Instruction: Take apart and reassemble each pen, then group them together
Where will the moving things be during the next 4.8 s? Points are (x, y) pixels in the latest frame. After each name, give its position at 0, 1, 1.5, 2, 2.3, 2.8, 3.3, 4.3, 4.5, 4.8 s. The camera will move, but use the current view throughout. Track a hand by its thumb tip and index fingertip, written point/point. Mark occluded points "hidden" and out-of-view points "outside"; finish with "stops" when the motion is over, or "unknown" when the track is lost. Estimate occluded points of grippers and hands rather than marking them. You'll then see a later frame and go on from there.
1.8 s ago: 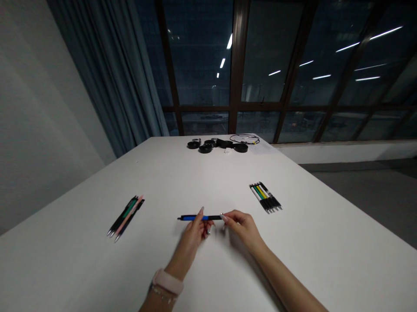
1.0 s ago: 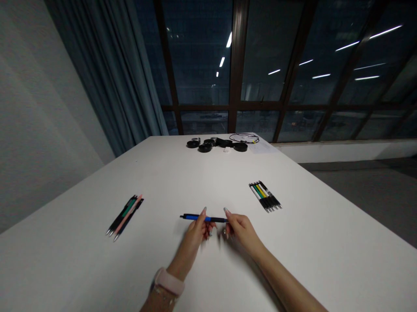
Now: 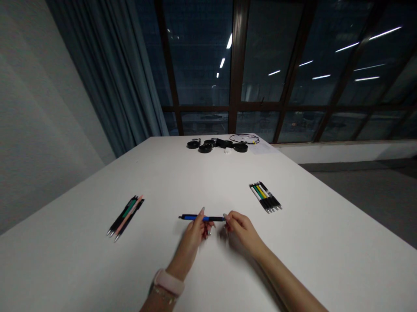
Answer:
blue pen with black grip: (203, 218) (202, 218) (202, 219) (203, 219) (202, 219) (203, 219) (203, 220) (253, 197) stops
left hand: (205, 205)/(211, 226) (206, 207)/(211, 226) (205, 208)/(208, 226) (205, 210)/(209, 226) (205, 209)/(208, 227) (204, 210)/(209, 228) (206, 210)/(201, 232) (211, 213)/(208, 231) stops
right hand: (225, 214)/(228, 230) (224, 216)/(226, 224) (220, 222)/(223, 225) (222, 222)/(222, 226) (222, 221)/(222, 226) (222, 221)/(224, 231) (220, 230)/(222, 227) (258, 206)/(262, 211) (261, 205)/(266, 212) (262, 205)/(267, 214)

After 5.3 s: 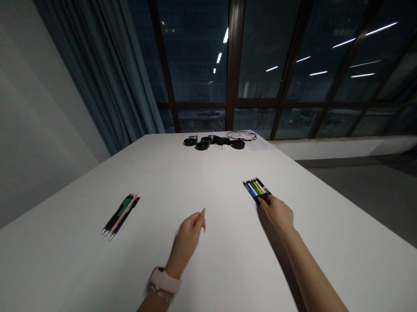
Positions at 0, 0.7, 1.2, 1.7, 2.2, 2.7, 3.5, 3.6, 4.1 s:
dark navy pen barrel: (126, 216) (126, 216) (129, 213) (139, 215) (167, 209) (207, 221) (210, 222) stops
left hand: (205, 211)/(201, 228) (186, 207)/(184, 209) (131, 217)/(121, 217) (138, 217)/(128, 221) (171, 208)/(168, 214) (209, 215)/(202, 228) (203, 211)/(201, 225) (199, 211)/(196, 224) (179, 207)/(175, 223)
right hand: (262, 198)/(266, 205) (239, 204)/(243, 216) (240, 204)/(245, 215) (241, 203)/(245, 214) (240, 203)/(245, 214) (237, 205)/(241, 216) (237, 205)/(241, 216) (237, 205)/(241, 216) (240, 201)/(245, 214)

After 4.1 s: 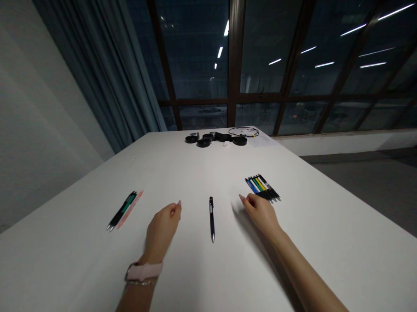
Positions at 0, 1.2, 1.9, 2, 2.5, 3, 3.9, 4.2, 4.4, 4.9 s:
dark navy pen barrel: (212, 218) (212, 218) (213, 218) (213, 218) (212, 202) (210, 201) (205, 203) stops
silver pen tip cone: (213, 239) (213, 239) (213, 239) (213, 240) hidden hidden (221, 219) (221, 219) (221, 219) hidden
left hand: (181, 204)/(177, 219) (202, 209)/(198, 223) (218, 217)/(210, 227) (216, 218)/(209, 229) (215, 203)/(214, 214) (216, 206)/(220, 208) (214, 204)/(209, 214) stops
right hand: (243, 197)/(248, 210) (242, 198)/(249, 211) (241, 199)/(248, 211) (240, 199)/(247, 212) (213, 217)/(215, 236) (219, 212)/(223, 230) (216, 223)/(222, 225) (218, 217)/(220, 225) (216, 219)/(218, 221) (218, 212)/(218, 224)

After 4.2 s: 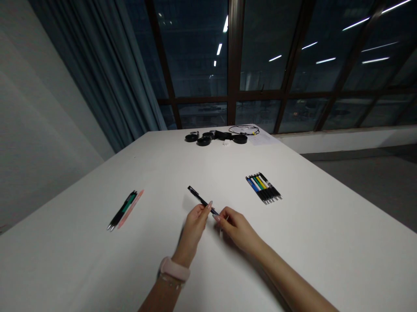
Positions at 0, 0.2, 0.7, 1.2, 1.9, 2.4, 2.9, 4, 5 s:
dark navy pen barrel: (204, 203) (204, 202) (203, 203) (203, 202) (196, 201) (180, 201) (198, 203) (212, 209) (212, 208)
pen ink refill: hidden hidden hidden hidden hidden (211, 208) (225, 202) (221, 208) (217, 209)
silver pen tip cone: (220, 218) (220, 218) hidden hidden (217, 215) (224, 210) hidden hidden hidden
left hand: (213, 203)/(208, 213) (213, 202)/(208, 212) (213, 203)/(208, 213) (214, 203)/(209, 213) (204, 200)/(200, 211) (191, 198)/(188, 210) (203, 202)/(198, 216) (215, 210)/(211, 222) (215, 211)/(211, 221)
right hand: (217, 216)/(220, 224) (215, 219)/(217, 220) (217, 212)/(217, 224) (217, 210)/(214, 210) (215, 216)/(218, 219) (222, 208)/(227, 217) (235, 208)/(234, 212) (229, 216)/(226, 218) (226, 221)/(222, 224)

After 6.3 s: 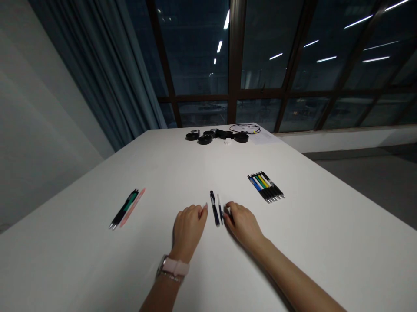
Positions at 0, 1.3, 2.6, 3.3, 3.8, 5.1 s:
dark navy pen barrel: (214, 208) (214, 208) (203, 209) (195, 199) stops
left hand: (206, 207)/(201, 221) (205, 207)/(203, 220) (203, 210)/(202, 218) (198, 196)/(201, 206) (193, 197)/(199, 203) (198, 198)/(202, 205)
right hand: (228, 213)/(226, 211) (236, 198)/(234, 188) (216, 207)/(212, 196) (219, 221)/(214, 217) (221, 217)/(214, 214) (230, 213)/(219, 207)

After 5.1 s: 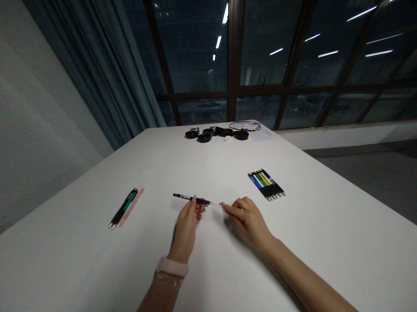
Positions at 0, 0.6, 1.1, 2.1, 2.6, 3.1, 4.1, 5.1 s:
dark navy pen barrel: (192, 198) (203, 203) (188, 205) (195, 204) (198, 206) (199, 206) stops
pen ink refill: (219, 205) (229, 211) (210, 200) hidden hidden hidden hidden hidden
left hand: (197, 196)/(202, 203) (210, 202)/(215, 209) (194, 198)/(196, 203) (200, 199)/(203, 205) (204, 200)/(208, 206) (205, 201)/(209, 206) (207, 202)/(210, 207) (209, 203)/(215, 209)
right hand: (231, 212)/(220, 206) (228, 214)/(225, 207) (227, 212)/(231, 202) (227, 211)/(227, 209) (227, 209)/(228, 205) (227, 211)/(227, 212) (226, 211)/(226, 213) (226, 205)/(226, 220)

